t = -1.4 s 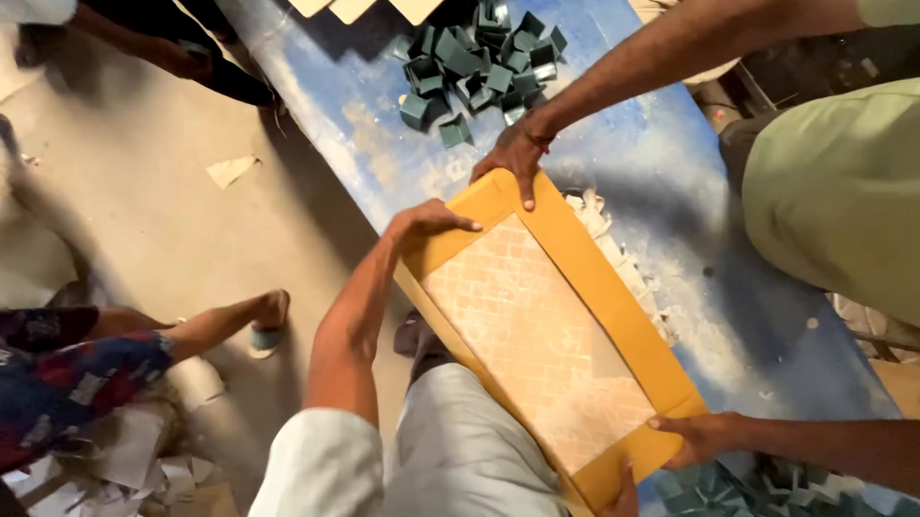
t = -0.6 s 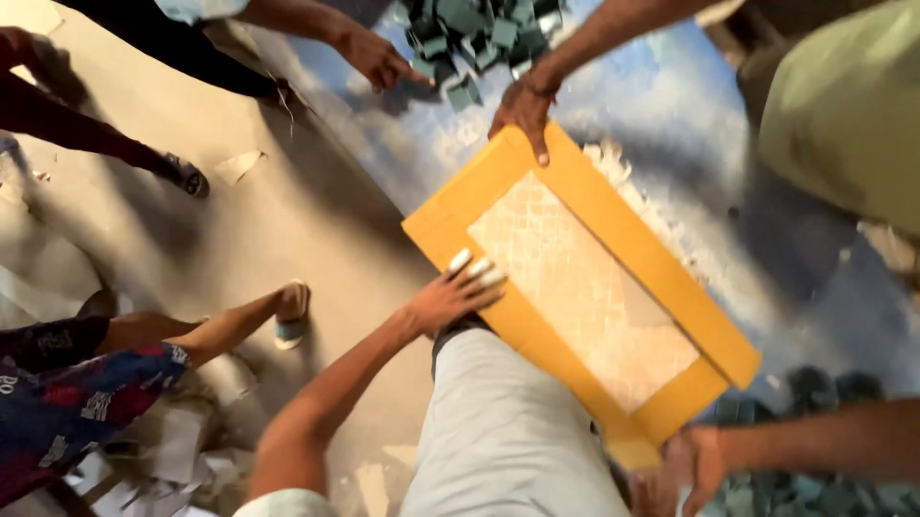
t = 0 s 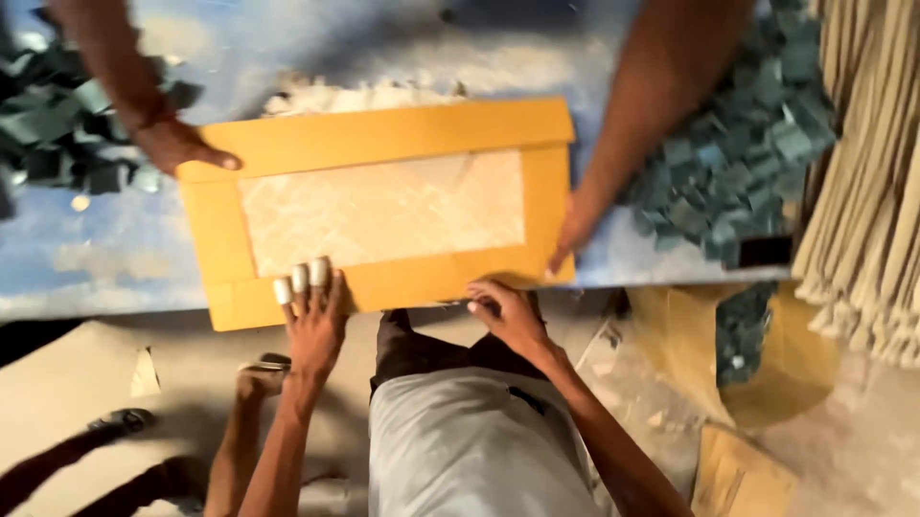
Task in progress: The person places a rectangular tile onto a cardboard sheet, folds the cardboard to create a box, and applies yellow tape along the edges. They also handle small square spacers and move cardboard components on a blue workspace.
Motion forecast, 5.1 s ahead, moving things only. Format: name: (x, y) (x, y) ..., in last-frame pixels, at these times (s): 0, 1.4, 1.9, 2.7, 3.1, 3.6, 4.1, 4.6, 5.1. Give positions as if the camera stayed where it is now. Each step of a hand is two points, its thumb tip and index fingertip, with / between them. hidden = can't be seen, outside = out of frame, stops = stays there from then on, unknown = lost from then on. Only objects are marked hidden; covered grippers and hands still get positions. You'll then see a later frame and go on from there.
yellow cardboard tile box: (379, 211) outside hidden hidden hidden hidden hidden hidden hidden
tan cardboard box blank with yellow outside: hidden hidden (340, 300) (201, 336) (167, 347) (192, 282) (265, 244) stops
dark green plastic corner spacer: hidden hidden hidden hidden hidden hidden (556, 186) (575, 191) (569, 278)
left hand: (339, 311)/(338, 270) (617, 300)/(595, 266) (344, 390)/(293, 388) (278, 397)/(253, 405) (306, 365)/(270, 399) (302, 339)/(259, 375) (427, 399)/(386, 419) (483, 418)/(470, 413) (576, 275)/(566, 260)
right hand: (473, 308)/(471, 289) (720, 218)/(720, 208) (457, 402)/(443, 389) (340, 377)/(315, 335) (347, 381)/(323, 340) (516, 348)/(509, 339) (542, 192)/(550, 197) (564, 194)/(579, 197) (569, 284)/(578, 287)

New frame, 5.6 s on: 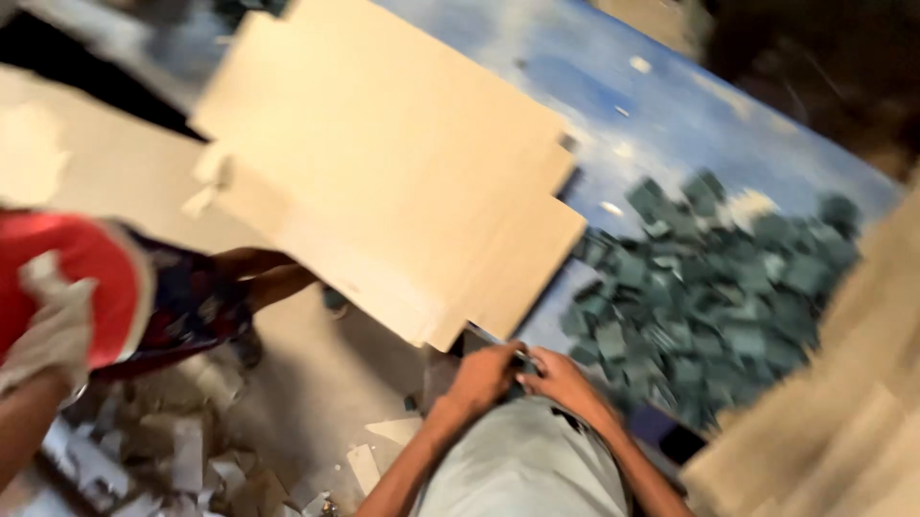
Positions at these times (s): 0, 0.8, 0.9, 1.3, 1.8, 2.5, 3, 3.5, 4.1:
smartphone: (666, 435) (666, 435) (666, 435) (666, 435) (666, 435) (716, 402) (709, 375) (621, 321) (617, 318)
dark green plastic corner spacer: (519, 362) (513, 351) (517, 345) (509, 364) (507, 346) (513, 360) (511, 362) (497, 368) (486, 363)
dark green plastic corner spacer: (525, 366) (521, 355) (524, 357) (513, 369) (509, 352) (515, 365) (514, 368) (500, 373) (491, 367)
left hand: (516, 370)/(520, 352) (521, 363)/(512, 328) (510, 361)/(508, 342) (502, 365)/(504, 356) (508, 338)/(505, 339) (511, 353)/(501, 341) (508, 356)/(503, 341) (493, 362)/(486, 357) (482, 355)/(479, 353)
right hand: (521, 377)/(519, 363) (530, 364)/(517, 350) (530, 353)/(524, 340) (507, 376)/(509, 339) (651, 411)/(644, 405) (690, 399)/(673, 407) (686, 387)/(676, 384) (590, 336)/(591, 337) (584, 348)/(585, 339)

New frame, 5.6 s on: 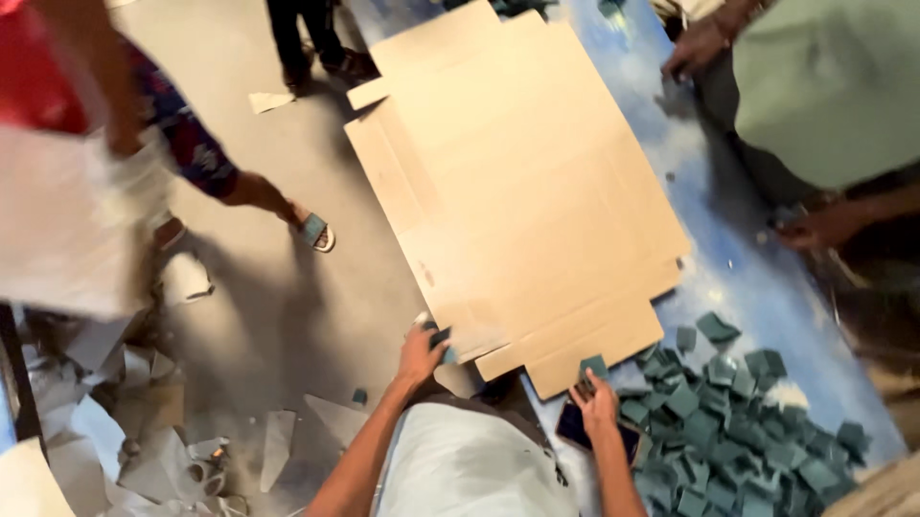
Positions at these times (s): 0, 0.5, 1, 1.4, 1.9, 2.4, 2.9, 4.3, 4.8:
dark green plastic corner spacer: (441, 342) (367, 427) (382, 384) (383, 383) (384, 385) (375, 366) hidden (434, 72) (433, 60)
dark green plastic corner spacer: (592, 369) (571, 363) (573, 365) (574, 366) (575, 379) (564, 371) (552, 362) (522, 363) (523, 346)
left hand: (448, 343)/(436, 331) (381, 424)/(376, 438) (389, 395)/(393, 385) (386, 394)/(386, 381) (389, 384)/(389, 379) (384, 372)/(385, 366) (440, 395)/(448, 380) (428, 67)/(427, 74) (427, 52)/(423, 55)
right hand: (591, 369)/(593, 370) (566, 364)/(567, 366) (571, 367)/(570, 371) (579, 376)/(576, 371) (583, 367)/(583, 363) (588, 375)/(582, 374) (558, 360)/(548, 360) (522, 366)/(521, 370) (504, 366)/(520, 351)

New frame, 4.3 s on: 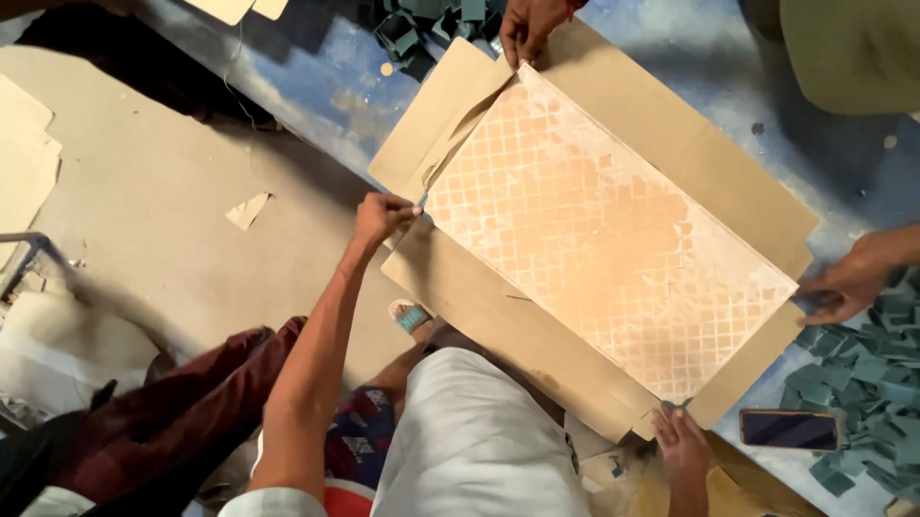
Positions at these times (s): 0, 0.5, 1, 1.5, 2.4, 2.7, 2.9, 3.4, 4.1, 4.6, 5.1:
tan cardboard box blank with yellow outside: (597, 237) (597, 237) (566, 228) (539, 225) (559, 211) (547, 219) (547, 220) (558, 232) (621, 239) (664, 235) (664, 235)
dark green plastic corner spacer: (423, 205) (414, 196) (383, 210) hidden hidden hidden hidden hidden hidden hidden hidden
dark green plastic corner spacer: (676, 405) (665, 387) (640, 378) hidden hidden hidden hidden hidden hidden hidden hidden
left hand: (416, 209)/(414, 208) (407, 198)/(396, 191) (391, 206)/(391, 197) (400, 222)/(395, 194) (409, 176)/(392, 187) (403, 177)/(382, 168) (403, 176)/(390, 165) (488, 288)/(523, 265) (536, 288)/(563, 270) unknown
right hand: (682, 413)/(675, 407) (660, 417)/(666, 395) (644, 381)/(651, 374) (621, 354)/(637, 337) (637, 357)/(611, 368) (631, 358)/(620, 374) (634, 372)/(622, 374) (688, 400)/(637, 381) (642, 419)/(643, 413) (835, 483)/(850, 484) outside

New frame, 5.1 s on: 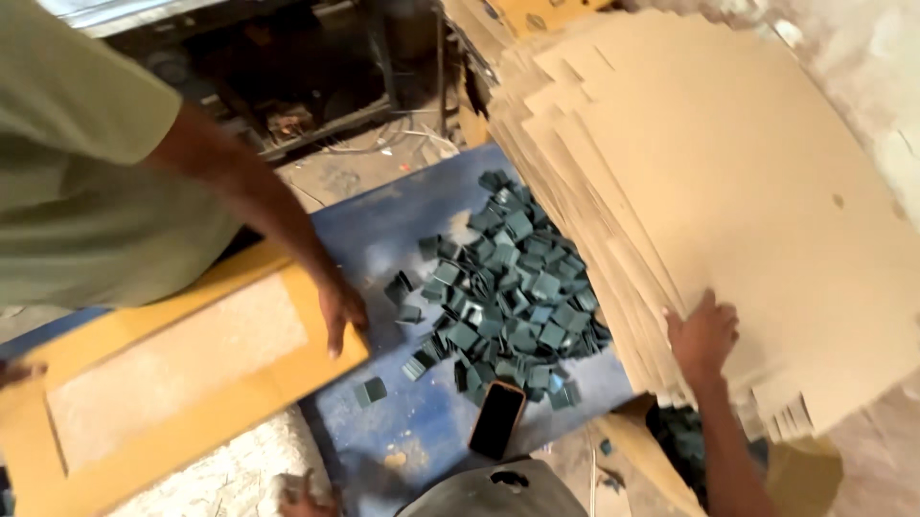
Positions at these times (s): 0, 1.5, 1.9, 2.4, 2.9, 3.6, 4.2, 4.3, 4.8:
tan cardboard box blank with dark spots: (747, 208) (433, 373) outside outside outside outside stops
dark green plastic corner spacer: hidden hidden hidden hidden hidden hidden (401, 411) (406, 410) outside
left hand: (340, 483)/(313, 465) (356, 513)/(381, 504) outside outside outside outside outside outside outside
right hand: (665, 313)/(714, 292) outside outside outside outside (370, 435)/(377, 426) (395, 422)/(402, 408) (402, 420)/(406, 408) (404, 511)/(407, 502)

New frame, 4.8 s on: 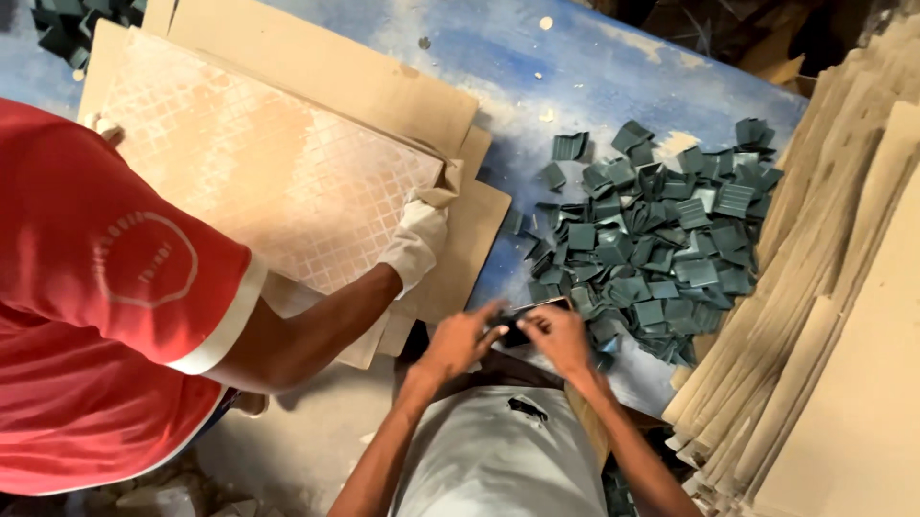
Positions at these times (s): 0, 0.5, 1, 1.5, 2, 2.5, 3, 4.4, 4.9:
dark green plastic corner spacer: (503, 322) (427, 378) (390, 400) (293, 335) (65, 267) (125, 265) (127, 261) (100, 201) (96, 195)
dark green plastic corner spacer: hidden (545, 228) (540, 227) (486, 309) (515, 230) (497, 222) (316, 222) (362, 347) (363, 343)
left hand: (498, 328)/(496, 304) (430, 373)/(433, 362) (387, 396)/(387, 382) (286, 341)/(292, 338) (50, 269)/(64, 277) (124, 272)/(126, 279) (127, 258)/(125, 264) (102, 198)/(110, 201) (96, 198)/(104, 203)
right hand: (523, 321)/(527, 317) (542, 242)/(541, 225) (526, 231)/(532, 225) (487, 309)/(493, 300) (513, 230)/(518, 234) (508, 223)/(504, 230) (321, 218)/(332, 209) (354, 339)/(367, 340) (360, 343)/(376, 338)

